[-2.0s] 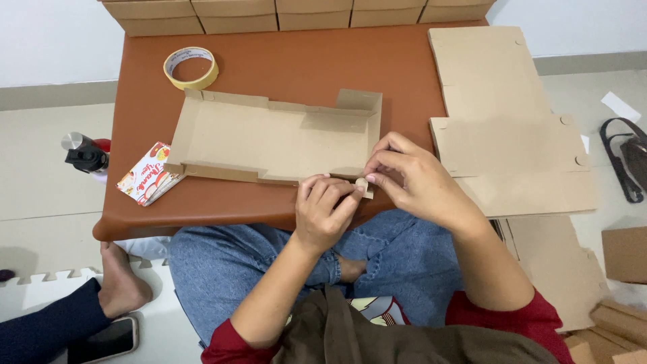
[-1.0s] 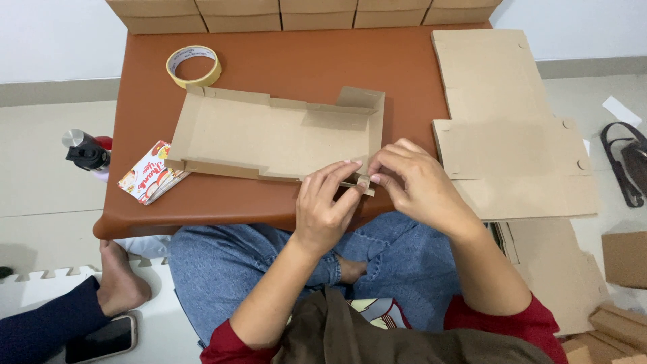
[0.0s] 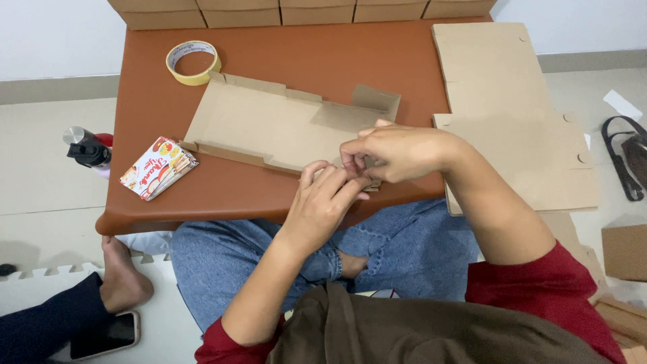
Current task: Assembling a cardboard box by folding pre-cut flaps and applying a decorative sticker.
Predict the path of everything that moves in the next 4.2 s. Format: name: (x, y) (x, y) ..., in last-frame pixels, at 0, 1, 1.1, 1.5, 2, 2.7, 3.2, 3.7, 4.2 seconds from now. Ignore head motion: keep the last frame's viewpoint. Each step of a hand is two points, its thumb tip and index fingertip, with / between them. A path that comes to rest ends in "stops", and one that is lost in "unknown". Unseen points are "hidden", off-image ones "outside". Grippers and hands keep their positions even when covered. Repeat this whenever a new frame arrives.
brown cardboard box with hinged lid: (291, 128) (341, 125) (332, 119) (332, 117) (337, 113) (345, 105) (347, 101) (347, 96) (320, 109)
left hand: (368, 192)/(364, 184) (267, 181)/(279, 171) (321, 215)/(307, 185) (282, 194)/(278, 191) (300, 183)/(299, 179) (315, 160)/(310, 164) (321, 163)/(315, 165) (321, 175)/(315, 163) (259, 172)/(257, 166)
right hand: (370, 174)/(356, 174) (357, 172)/(358, 174) (344, 163)/(342, 164) (340, 156)/(339, 157) (331, 174)/(330, 173) (325, 178)/(327, 185) (320, 169)/(324, 176) (318, 160)/(329, 161) (370, 152)/(366, 124)

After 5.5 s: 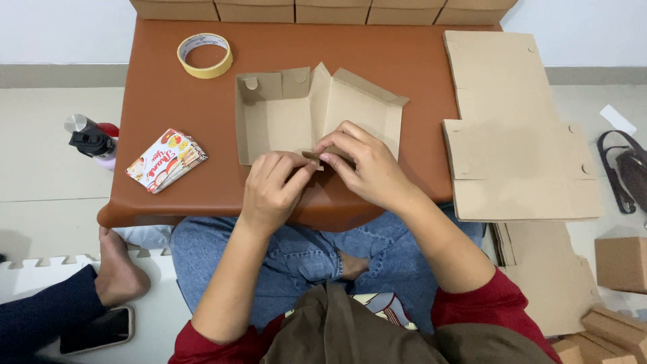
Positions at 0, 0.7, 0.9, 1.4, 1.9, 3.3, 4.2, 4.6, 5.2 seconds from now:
brown cardboard box with hinged lid: (317, 118) (317, 118) (318, 118) (315, 113) (324, 110) (327, 99) (324, 122) (329, 118) (329, 118)
left hand: (312, 165)/(311, 169) (310, 166)/(308, 173) (309, 164)/(306, 171) (302, 162)/(298, 158) (310, 163)/(308, 158) (298, 148)/(304, 150) (350, 167)/(347, 169) (351, 165)/(349, 165) (351, 161)/(349, 161)
right hand: (322, 154)/(316, 153) (321, 153)/(320, 151) (321, 154)/(320, 152) (314, 163)/(313, 155) (319, 156)/(322, 156) (366, 175)/(357, 173) (360, 181)/(360, 181) (354, 183)/(359, 192) (357, 176)/(361, 188)

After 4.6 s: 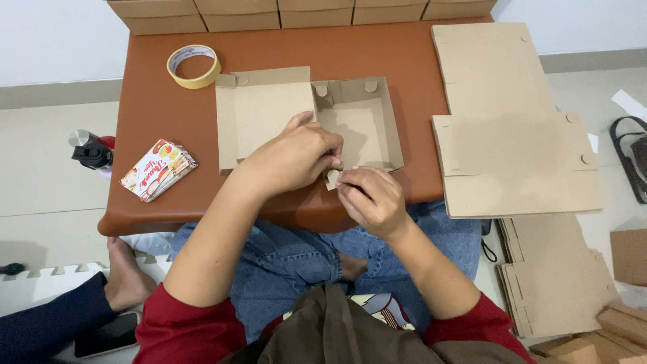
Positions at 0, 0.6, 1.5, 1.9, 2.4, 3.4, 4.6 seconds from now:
brown cardboard box with hinged lid: (308, 119) (308, 119) (316, 108) (311, 109) (315, 116) (310, 133) (316, 134)
left hand: (334, 164)/(332, 164) (334, 161)/(332, 160) (327, 174)/(329, 155) (328, 159)/(337, 146) (272, 178)/(242, 127) (278, 198)/(262, 189) (295, 203)/(303, 196)
right hand: (336, 182)/(342, 190) (338, 175)/(343, 187) (341, 165)/(342, 171) (347, 165)/(350, 162) (358, 159)/(352, 159) (318, 190)/(316, 191) (307, 203)/(309, 206)

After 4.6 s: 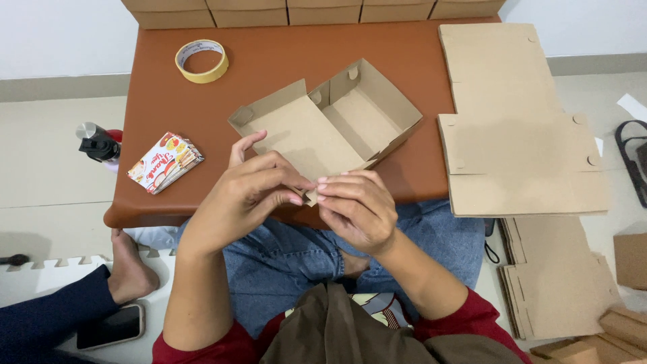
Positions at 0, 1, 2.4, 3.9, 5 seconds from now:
brown cardboard box with hinged lid: (326, 129) (324, 123) (319, 118) (355, 142) (351, 133)
left hand: (304, 197)/(312, 190) (307, 193)/(314, 164) (314, 190)/(323, 163) (383, 206)/(383, 208) (381, 200)/(384, 201)
right hand: (315, 198)/(317, 201) (317, 202)/(322, 204) (319, 195)/(326, 193) (402, 199)/(398, 191) (392, 208)/(395, 197)

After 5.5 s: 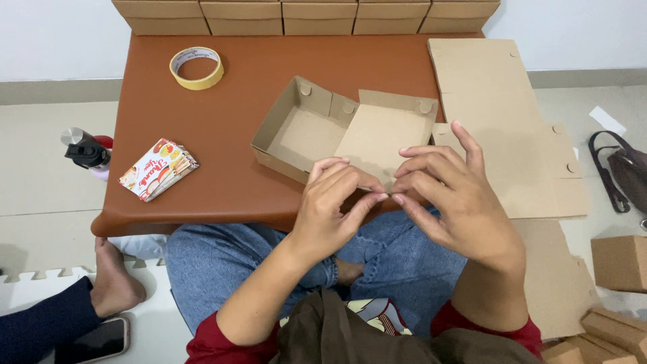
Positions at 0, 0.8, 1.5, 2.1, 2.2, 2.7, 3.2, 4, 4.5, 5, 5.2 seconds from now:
brown cardboard box with hinged lid: (346, 136) (340, 112) (333, 111) stops
Thank You sticker card: (154, 168) (154, 168) (154, 168) (154, 168) (154, 168) (154, 166) (152, 165) (233, 183) (334, 131) (333, 149) (332, 151)
left hand: (385, 192)/(376, 195) (335, 195)/(340, 178) (305, 186)/(302, 174) (162, 194)/(119, 167) (158, 194)/(125, 169) (143, 179)/(135, 175) (142, 184)/(134, 187) (211, 177)/(212, 163) (310, 131)/(306, 106) (297, 145)/(307, 150) (299, 148)/(307, 151)
right hand: (394, 196)/(401, 193) (369, 184)/(371, 139) (361, 184)/(360, 179) (177, 174)/(155, 166) (171, 173)/(151, 166) (163, 183)/(155, 170) (161, 179)/(155, 171) (264, 197)/(245, 201) (366, 126)/(363, 117) (348, 136)/(348, 141) (345, 134)/(346, 141)

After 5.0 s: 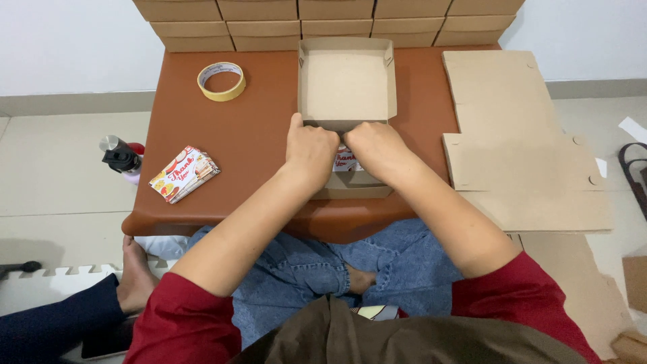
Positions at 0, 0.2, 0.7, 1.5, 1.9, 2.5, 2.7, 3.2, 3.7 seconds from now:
brown cardboard box with hinged lid: (347, 116) (347, 116) (348, 120) (353, 143) (351, 158) (346, 159) (346, 155) (344, 157) (339, 161)
left hand: (311, 154)/(321, 159) (313, 157)/(321, 160) (313, 93)/(285, 90) (297, 131)/(294, 122) (289, 152)/(298, 113) (307, 192)/(310, 167) (305, 190)/(309, 166) (308, 189)/(310, 176) (299, 195)/(304, 176)
right hand: (361, 146)/(361, 151) (358, 145)/(359, 151) (391, 81)/(402, 78) (401, 130)/(403, 113) (397, 151)/(381, 119) (398, 185)/(391, 158) (396, 183)/(389, 157) (379, 190)/(386, 165) (381, 198)/(382, 171)

